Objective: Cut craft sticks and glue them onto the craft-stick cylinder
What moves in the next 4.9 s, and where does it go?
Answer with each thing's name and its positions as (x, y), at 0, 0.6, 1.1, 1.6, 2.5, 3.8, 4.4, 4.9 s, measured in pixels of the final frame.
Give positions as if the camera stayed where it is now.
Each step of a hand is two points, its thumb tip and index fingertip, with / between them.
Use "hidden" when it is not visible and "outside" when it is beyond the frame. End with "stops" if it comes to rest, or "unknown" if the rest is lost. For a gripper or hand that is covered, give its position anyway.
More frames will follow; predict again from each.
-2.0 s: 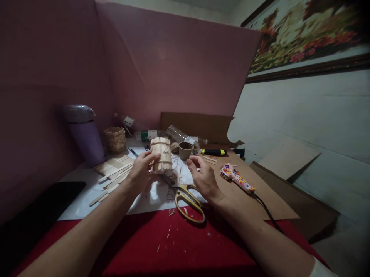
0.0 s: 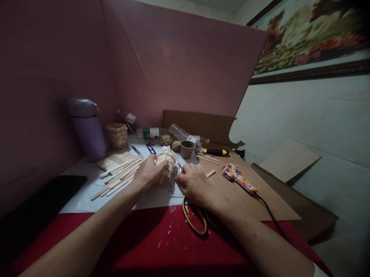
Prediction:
left hand: (167, 162)/(161, 160) (169, 168)/(165, 157) (168, 168)/(163, 157) (153, 161)/(156, 163) (152, 174)/(148, 176) (164, 160)/(158, 164) (159, 157)/(156, 161) (153, 151)/(155, 160)
right hand: (178, 180)/(178, 183) (178, 179)/(174, 181) (183, 183)/(174, 180) (185, 178)/(177, 176) (184, 185)/(168, 177) (176, 171)/(177, 169) (174, 175)/(177, 172) (174, 177)/(172, 173)

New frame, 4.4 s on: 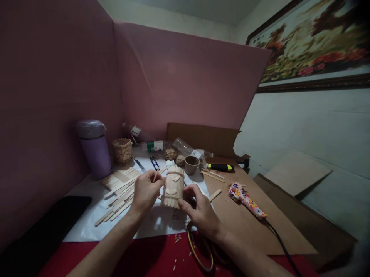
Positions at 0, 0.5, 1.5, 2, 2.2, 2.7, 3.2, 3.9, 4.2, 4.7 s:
craft-stick cylinder tied with twine: (173, 187) (168, 189) (158, 185) (151, 183) stops
gold-handled scissors: (197, 240) (197, 240) (197, 240) (197, 240) (197, 240) (194, 225) (205, 220) (198, 221) (188, 215) (188, 213)
wooden craft stick: (161, 174) (155, 172) (176, 187) (190, 190) (197, 196) (181, 186) (171, 177) (172, 188) (171, 180) (170, 178)
left hand: (165, 179)/(162, 182) (158, 172)/(160, 180) (176, 175)/(174, 178) (191, 199)/(196, 195) (198, 208)/(202, 187) (187, 188)/(183, 195) (176, 179)/(174, 182) (178, 180)/(174, 188) (175, 176)/(173, 188) (173, 176)/(171, 185)
right hand: (180, 200)/(183, 195) (179, 200)/(178, 195) (184, 208)/(178, 212) (200, 184)/(195, 193) (205, 181)/(202, 189) (194, 201)/(196, 206) (206, 221)/(204, 212) (196, 215)/(184, 211) (189, 213)/(178, 210) (185, 217)/(174, 210)

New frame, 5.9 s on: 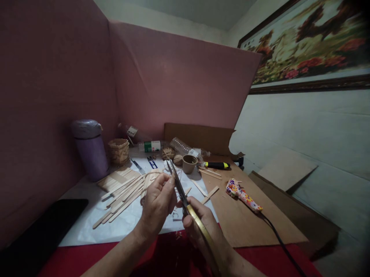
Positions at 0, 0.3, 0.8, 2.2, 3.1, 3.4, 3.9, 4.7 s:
gold-handled scissors: (190, 209) (190, 209) (191, 208) (188, 211) (188, 211) (187, 211) (191, 209) (218, 192)
left hand: (175, 176)/(173, 188) (177, 175)/(173, 189) (178, 176)/(175, 189) (180, 178)/(176, 193) (181, 178)/(174, 194) (180, 179)/(173, 194) (175, 175)/(171, 190) (154, 165)/(156, 166)
right hand: (185, 218)/(177, 211) (189, 215)/(177, 209) (189, 211)/(175, 209) (172, 214)/(177, 212) (174, 211)/(176, 207) (170, 211)/(176, 208) (175, 204)/(183, 204) (204, 181)/(206, 189)

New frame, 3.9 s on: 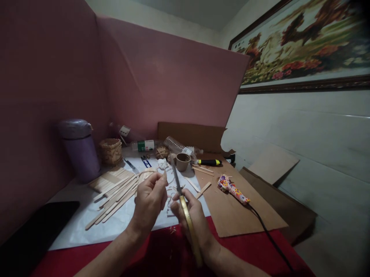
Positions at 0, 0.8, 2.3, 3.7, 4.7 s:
gold-handled scissors: (183, 205) (208, 188) (208, 189) (207, 189) (213, 185)
small cut piece of craft stick: hidden hidden hidden (175, 154) (194, 197)
left hand: (167, 173)/(164, 188) (148, 164)/(149, 165) (180, 160)/(178, 156) (177, 157)/(174, 160) (198, 197)/(191, 210)
right hand: (168, 201)/(176, 201) (196, 178)/(199, 185) (195, 180)/(198, 185) (195, 181)/(198, 185) (198, 187)/(198, 174)

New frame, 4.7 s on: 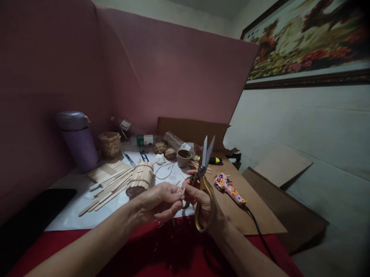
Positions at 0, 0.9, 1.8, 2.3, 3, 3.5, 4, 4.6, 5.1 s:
gold-handled scissors: (203, 183) (200, 183) (201, 185) (191, 192) (179, 199) (178, 198) (177, 198) (176, 200) (176, 201)
small cut piece of craft stick: (182, 194) (180, 191) (181, 192) (168, 175) (161, 169) (160, 170) (160, 171) stops
left hand: (185, 194)/(177, 206) (184, 190)/(177, 199) (185, 191)/(179, 200) (172, 173)/(167, 182) (164, 167)/(161, 179) (164, 168)/(159, 180) stops
right hand: (186, 184)/(190, 171) (184, 183)/(189, 175) (182, 186)/(193, 178) (192, 185)/(177, 186) (178, 200)/(165, 201) (174, 203)/(166, 202) (172, 203)/(165, 200) (170, 205)/(165, 205) (169, 207)/(164, 207)

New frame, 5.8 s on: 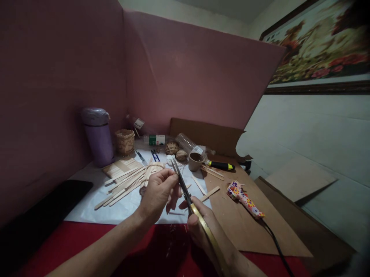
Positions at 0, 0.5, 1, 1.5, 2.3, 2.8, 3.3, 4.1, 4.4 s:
gold-handled scissors: (193, 207) (191, 208) (191, 209) (191, 209) (192, 208) (192, 210) (197, 207) (211, 190) (215, 190)
small cut piece of craft stick: (177, 175) (177, 176) (178, 176) (177, 175) (180, 177) (180, 177) (183, 178) (192, 192) (191, 188)
left hand: (181, 174)/(177, 185) (181, 173)/(178, 185) (180, 174)/(178, 185) (180, 174)/(177, 184) (182, 176)/(179, 186) (183, 175)/(179, 185) (186, 177)/(181, 188) (198, 196)/(191, 206) (193, 185)/(188, 195)
right hand: (191, 216)/(180, 210) (183, 213)/(183, 217) (176, 214)/(182, 216) (182, 215)/(182, 213) (183, 213)/(183, 214) (176, 214)/(182, 213) (182, 205)/(186, 207) (194, 189)/(199, 178) (196, 187)/(202, 180)

